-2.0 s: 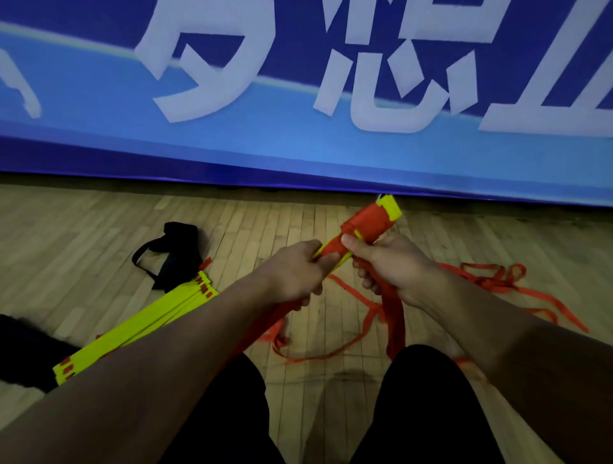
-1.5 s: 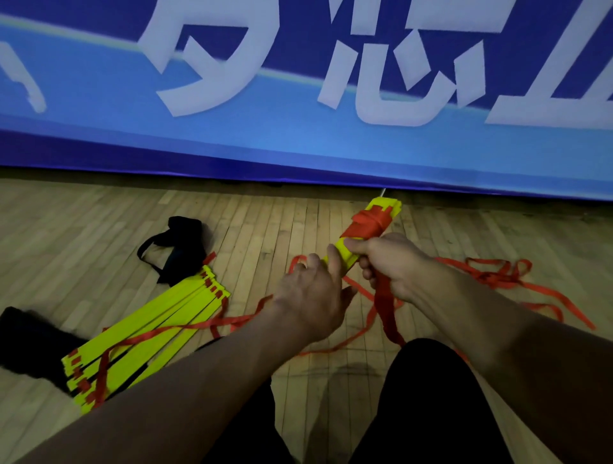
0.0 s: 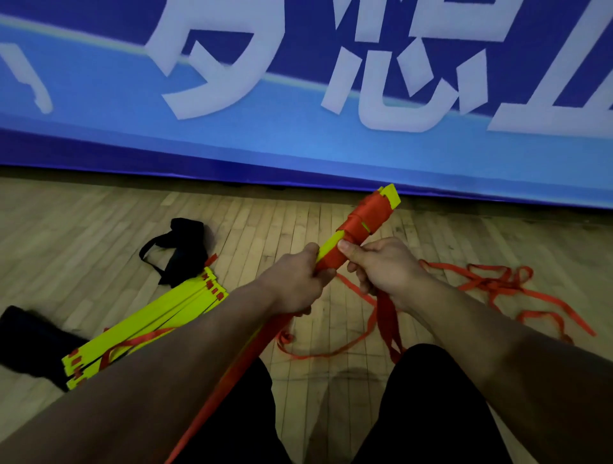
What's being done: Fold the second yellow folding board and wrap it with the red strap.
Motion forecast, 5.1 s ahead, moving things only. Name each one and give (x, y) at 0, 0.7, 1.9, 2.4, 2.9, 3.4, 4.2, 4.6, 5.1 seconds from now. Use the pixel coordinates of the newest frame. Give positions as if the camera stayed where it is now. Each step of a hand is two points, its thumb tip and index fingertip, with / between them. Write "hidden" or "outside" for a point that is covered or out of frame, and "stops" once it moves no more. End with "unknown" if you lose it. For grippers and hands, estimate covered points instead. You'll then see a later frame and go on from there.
yellow folding board (stack of slats): (292, 292) (296, 292) (312, 289) (299, 295) (309, 280) (300, 281) (305, 290) (311, 280) (306, 282)
red strap: (385, 301) (380, 291) (378, 294) (380, 294) (380, 285) (384, 291) (372, 293) (375, 299) (380, 304)
left hand: (336, 267)/(325, 262) (336, 276)/(340, 268) (351, 280)/(336, 256) (342, 262)/(338, 268) (341, 274)/(330, 236) (334, 257)/(327, 271) (336, 267)/(333, 269) (340, 282)/(305, 261) (328, 270)/(323, 277)
right hand: (339, 240)/(347, 266) (342, 228)/(340, 253) (336, 241)/(338, 256) (346, 217)/(344, 239) (339, 216)/(338, 252) (342, 216)/(341, 258) (337, 235)/(341, 250) (331, 227)/(332, 264) (338, 235)/(340, 271)

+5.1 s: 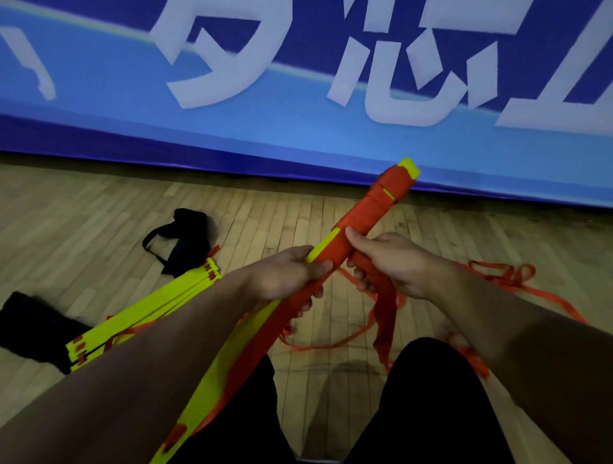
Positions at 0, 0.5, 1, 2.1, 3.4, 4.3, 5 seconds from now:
yellow folding board (stack of slats): (311, 273) (317, 267) (329, 260) (335, 260) (326, 257) (343, 257) (345, 245)
red strap: (385, 297) (370, 296) (371, 300) (374, 296) (382, 296) (371, 302) (379, 291)
left hand: (334, 261)/(328, 269) (338, 257)/(326, 236) (344, 279)/(327, 236) (349, 269)/(334, 263) (332, 274)/(320, 247) (346, 282)/(338, 238) (354, 260)/(352, 266)
right hand: (344, 227)/(345, 263) (343, 233)/(343, 252) (334, 227)/(334, 256) (345, 228)/(343, 252) (345, 225)/(339, 258) (341, 233)/(341, 257) (354, 213)/(348, 243)

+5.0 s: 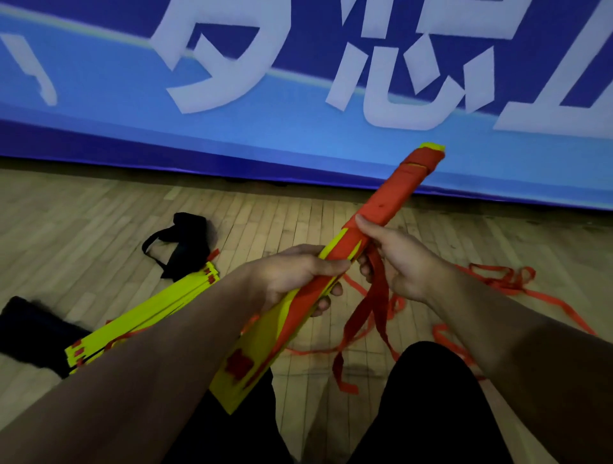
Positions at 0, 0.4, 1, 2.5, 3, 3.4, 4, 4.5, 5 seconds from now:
yellow folding board (stack of slats): (343, 249) (348, 258) (341, 254) (338, 258) (341, 267) (335, 274) (331, 259) (304, 280) (301, 284)
red strap: (377, 295) (376, 306) (371, 306) (368, 305) (366, 317) (368, 317) (368, 330) (372, 319) (373, 322)
left hand: (352, 264)/(350, 270) (355, 285)/(343, 249) (329, 283)/(316, 257) (343, 288)/(348, 282) (349, 283)/(330, 257) (311, 298)/(318, 268) (326, 279)/(324, 265) (336, 290)/(313, 274) (318, 300)/(334, 261)
right hand: (351, 217)/(345, 247) (338, 239)/(338, 266) (333, 232)/(333, 262) (344, 239)/(341, 267) (339, 254)/(341, 271) (338, 246)/(330, 282) (332, 254)/(335, 285) (335, 256)/(341, 263) (339, 257)/(334, 266)

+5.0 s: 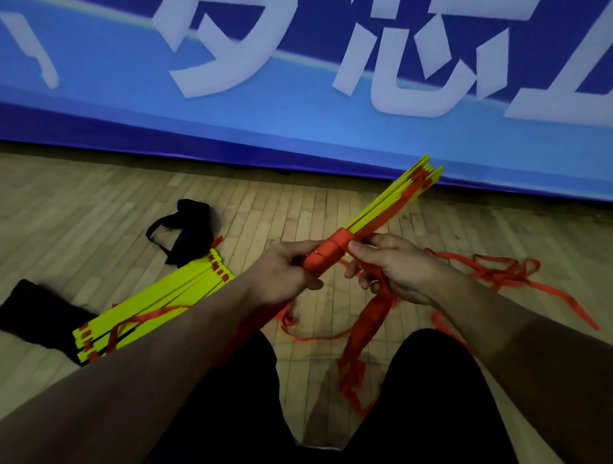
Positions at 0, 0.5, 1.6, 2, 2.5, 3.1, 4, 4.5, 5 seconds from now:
yellow folding board (stack of slats): (306, 270) (308, 273) (304, 298) (304, 290) (304, 294) (302, 290) (304, 289) stops
red strap: (377, 308) (363, 302) (396, 314) (391, 312) (382, 316) (395, 312) (392, 319) (381, 310) (379, 311)
left hand: (323, 285)/(339, 247) (309, 287)/(324, 238) (324, 298)/(335, 258) (326, 297)/(325, 246) (349, 298)/(329, 270) (329, 300)/(339, 249) (317, 283)/(340, 249) (315, 297)/(336, 238) (334, 312)/(331, 237)
right hand: (345, 243)/(339, 252) (348, 261)/(340, 267) (355, 247)/(354, 261) (347, 249)/(349, 262) (351, 247)/(355, 264) (360, 248)/(353, 255) (361, 246)/(361, 259) (355, 245)/(355, 268) (353, 232)/(357, 251)

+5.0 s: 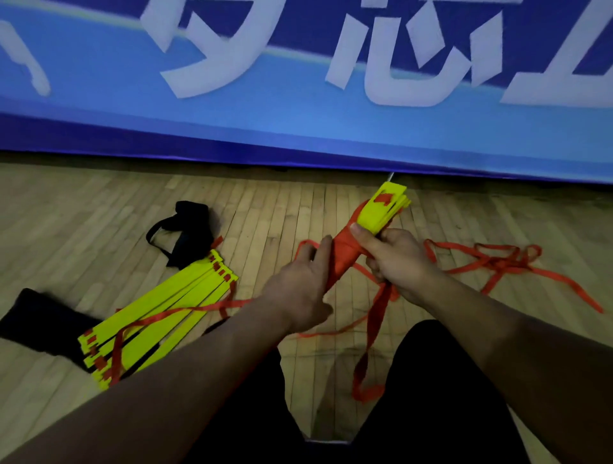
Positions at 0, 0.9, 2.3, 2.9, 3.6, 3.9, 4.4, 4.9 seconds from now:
yellow folding board (stack of slats): (308, 287) (301, 289) (289, 297) (298, 291) (289, 299) (296, 303) stops
red strap: (380, 304) (394, 308) (402, 315) (401, 307) (400, 309) (385, 310) (384, 309) (399, 301)
left hand: (335, 307)/(329, 232) (329, 291)/(341, 243) (328, 289)/(332, 270) (314, 283)/(341, 221) (328, 294)/(350, 229) (331, 298)/(331, 217) (346, 294)/(331, 263) (332, 301)/(342, 265)
right hand: (351, 226)/(356, 245) (362, 239)/(360, 247) (367, 242)/(363, 243) (359, 239)/(350, 238) (359, 239)/(350, 245) (349, 235)/(350, 247) (358, 225)/(360, 237) (371, 212)/(371, 237)

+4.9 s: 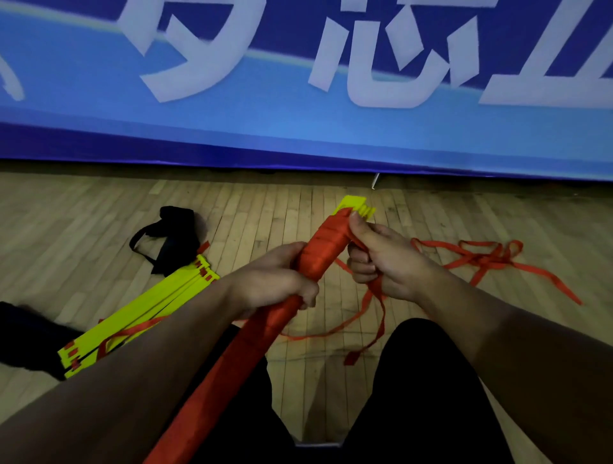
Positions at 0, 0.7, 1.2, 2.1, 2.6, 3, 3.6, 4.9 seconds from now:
yellow folding board (stack of slats): (276, 306) (280, 309) (273, 312) (275, 304) (275, 303) (279, 305) (288, 303) (261, 297)
red strap: (380, 301) (368, 314) (363, 321) (369, 310) (362, 300) (360, 302) (359, 294) (302, 245)
left hand: (313, 304)/(324, 267) (329, 310)/(311, 244) (325, 306)/(309, 256) (305, 297)/(318, 266) (304, 289)/(311, 246) (319, 295)/(311, 249) (323, 312)/(317, 264) (276, 297)/(267, 260)
right hand: (350, 214)/(351, 239) (340, 224)/(350, 248) (338, 234)/(343, 251) (341, 232)/(340, 246) (339, 226)/(334, 246) (336, 227)/(343, 243) (332, 225)/(341, 250) (294, 229)/(290, 238)

